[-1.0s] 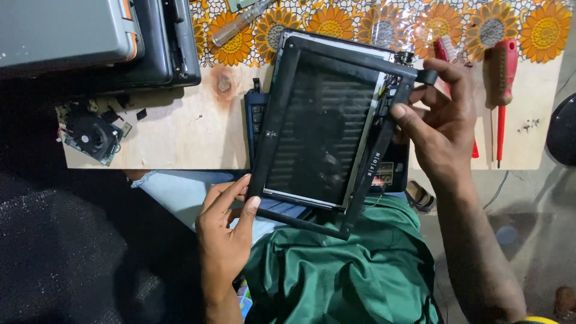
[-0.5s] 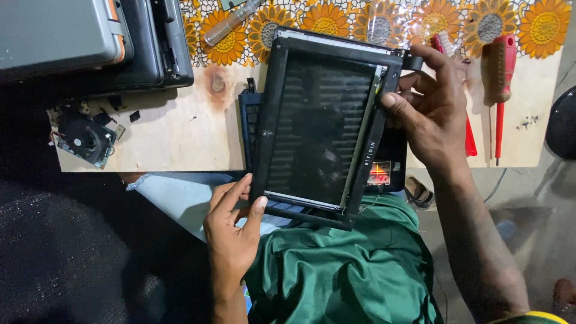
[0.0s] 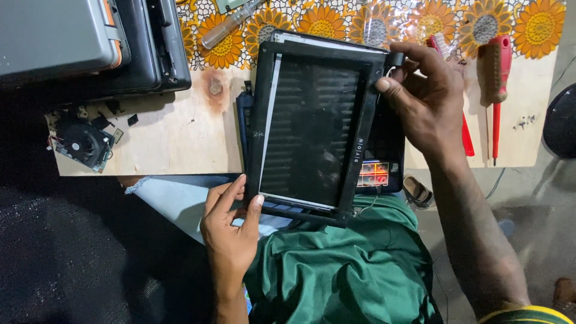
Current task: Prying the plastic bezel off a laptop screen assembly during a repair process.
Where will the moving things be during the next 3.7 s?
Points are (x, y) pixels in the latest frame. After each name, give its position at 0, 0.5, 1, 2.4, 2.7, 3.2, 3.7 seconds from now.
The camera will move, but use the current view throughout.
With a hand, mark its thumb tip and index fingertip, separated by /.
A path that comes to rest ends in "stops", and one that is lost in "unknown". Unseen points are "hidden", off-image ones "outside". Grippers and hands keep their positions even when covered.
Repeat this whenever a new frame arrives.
left hand: (259, 198)/(244, 176) (260, 198)/(246, 176) (260, 197)/(247, 176) (259, 183)/(246, 165) (256, 182)/(244, 165) (257, 179)/(246, 163) (266, 173)/(249, 155)
right hand: (380, 82)/(392, 47) (405, 55)/(391, 37) (397, 62)/(388, 42) (394, 72)/(399, 47) (391, 77)/(396, 49) (398, 72)/(410, 45) (397, 70)/(406, 40)

